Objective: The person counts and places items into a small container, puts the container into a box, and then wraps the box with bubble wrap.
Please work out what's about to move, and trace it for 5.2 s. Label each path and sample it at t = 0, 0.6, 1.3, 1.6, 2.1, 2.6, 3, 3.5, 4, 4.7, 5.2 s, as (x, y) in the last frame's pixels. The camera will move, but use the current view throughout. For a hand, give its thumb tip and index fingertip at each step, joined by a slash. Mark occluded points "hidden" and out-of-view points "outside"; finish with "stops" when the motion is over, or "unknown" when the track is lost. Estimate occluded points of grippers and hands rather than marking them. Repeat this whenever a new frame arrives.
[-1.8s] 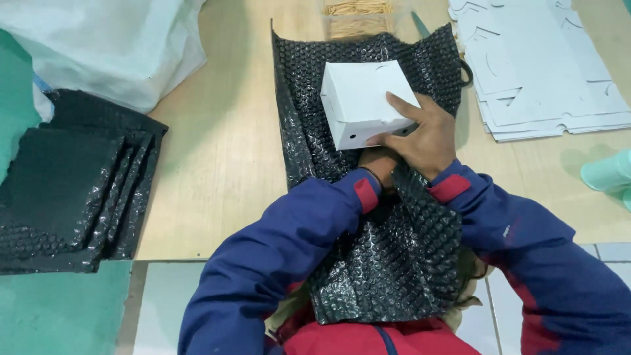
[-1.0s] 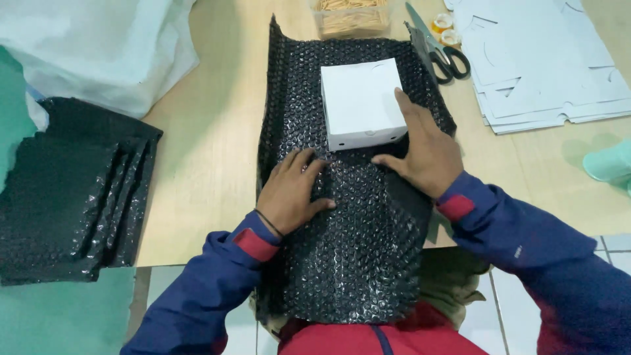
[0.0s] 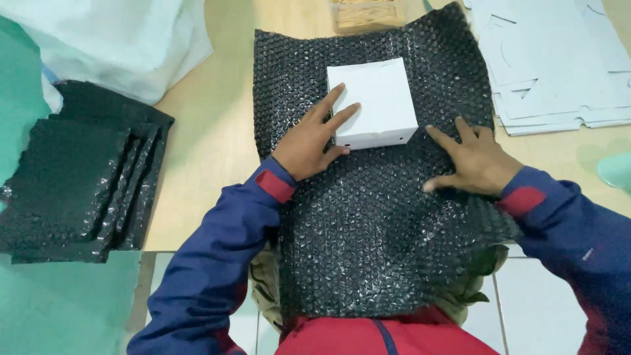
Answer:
white cardboard box: (373, 103) (371, 116) (371, 116) (373, 109) (378, 121) (371, 117) stops
black bubble wrap sheet: (383, 173) (381, 184) (377, 170) (382, 174) (381, 177) (367, 174) (368, 175) (375, 176) (380, 176) (349, 183) (342, 180)
left hand: (345, 149)/(355, 103) (326, 175)/(304, 118) (352, 130)/(343, 75) (391, 164)/(397, 106) (384, 167)/(394, 113) (314, 125)/(308, 97) (315, 124)/(309, 96) (316, 118)/(312, 82) (381, 170)/(383, 128) (358, 137)/(362, 111) (364, 153)/(368, 117)
right hand: (426, 189)/(429, 126) (436, 207)/(439, 143) (460, 198)/(480, 150) (480, 206)/(499, 173) (485, 208)/(498, 179) (417, 182)/(426, 129) (421, 195)/(432, 139) (463, 234)/(491, 188) (498, 250)/(496, 229) (369, 265)/(345, 227) (366, 125)/(372, 82)

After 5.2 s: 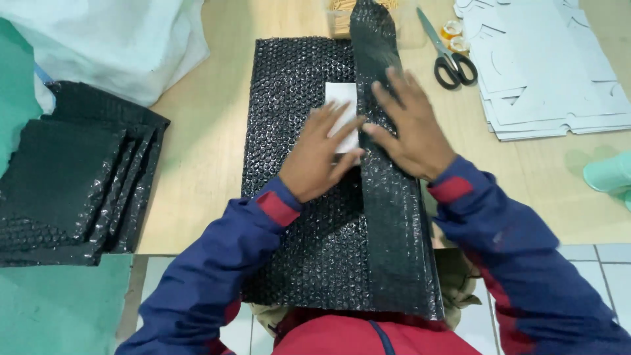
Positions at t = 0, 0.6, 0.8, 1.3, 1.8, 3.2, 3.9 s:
black bubble wrap sheet: (340, 179) (334, 178) (333, 174) (369, 173) (374, 173) (374, 170) (375, 165)
left hand: (362, 154)/(366, 118) (271, 155)/(241, 124) (274, 134)/(265, 134) (353, 107)/(355, 107) (341, 78)/(352, 57) (372, 80)/(364, 38) (395, 91)/(377, 82)
right hand: (364, 126)/(370, 83) (354, 139)/(366, 99) (353, 138)/(367, 98) (356, 140)/(366, 99) (372, 142)/(348, 117) (400, 119)/(393, 95) (362, 242)/(358, 215)

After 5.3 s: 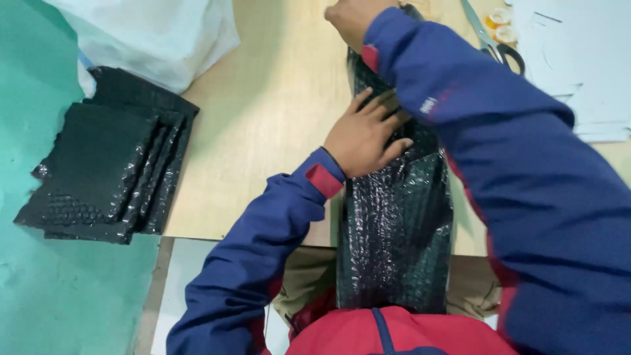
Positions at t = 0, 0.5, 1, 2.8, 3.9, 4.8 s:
left hand: (413, 142)/(410, 115) (407, 147)/(409, 118) (407, 154)/(410, 126) (412, 157)/(418, 121) (409, 152)/(420, 120) (403, 138)/(422, 110)

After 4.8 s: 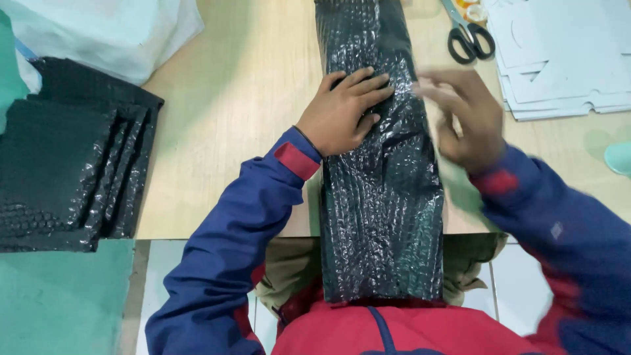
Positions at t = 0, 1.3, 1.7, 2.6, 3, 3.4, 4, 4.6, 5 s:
black bubble wrap sheet: (380, 148) (384, 114) (380, 89) (377, 86) (372, 84) (369, 85) (373, 88) stops
left hand: (376, 119)/(392, 89) (374, 117)/(381, 108) (365, 118)/(352, 70) (347, 97)/(355, 80) (337, 85)/(348, 52) (346, 13)/(319, 26) (368, 11)/(335, 6) (383, 2)/outside (366, 12)/outside
right hand: (433, 104)/(414, 95) (413, 129)/(414, 113) (383, 45)/(385, 55) (373, 58)/(406, 8) (364, 110)/(354, 86) (365, 105)/(355, 86) (360, 110)/(358, 77) stops

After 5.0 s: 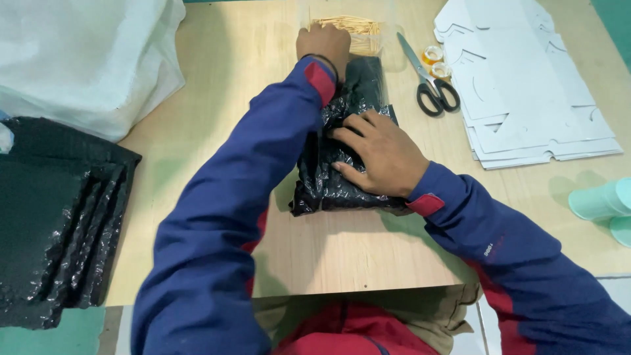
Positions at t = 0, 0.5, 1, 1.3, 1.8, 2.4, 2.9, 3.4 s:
black bubble wrap sheet: (350, 138) (350, 134) (351, 136) (351, 137) (351, 137) (351, 152) (351, 160) (349, 160)
left hand: (339, 69)/(339, 48) (340, 130)/(347, 105) (344, 138)/(349, 107) (345, 139)/(350, 108) (344, 132)/(343, 112) (334, 128)/(319, 117) (326, 132)/(324, 133) (324, 164)/(321, 147)
right hand: (334, 166)/(333, 136) (376, 98)/(363, 89) (347, 50)/(377, 58) (345, 74)/(377, 48) (368, 87)/(359, 77) (373, 116)/(354, 107) (369, 139)/(362, 130) (389, 164)/(389, 145)

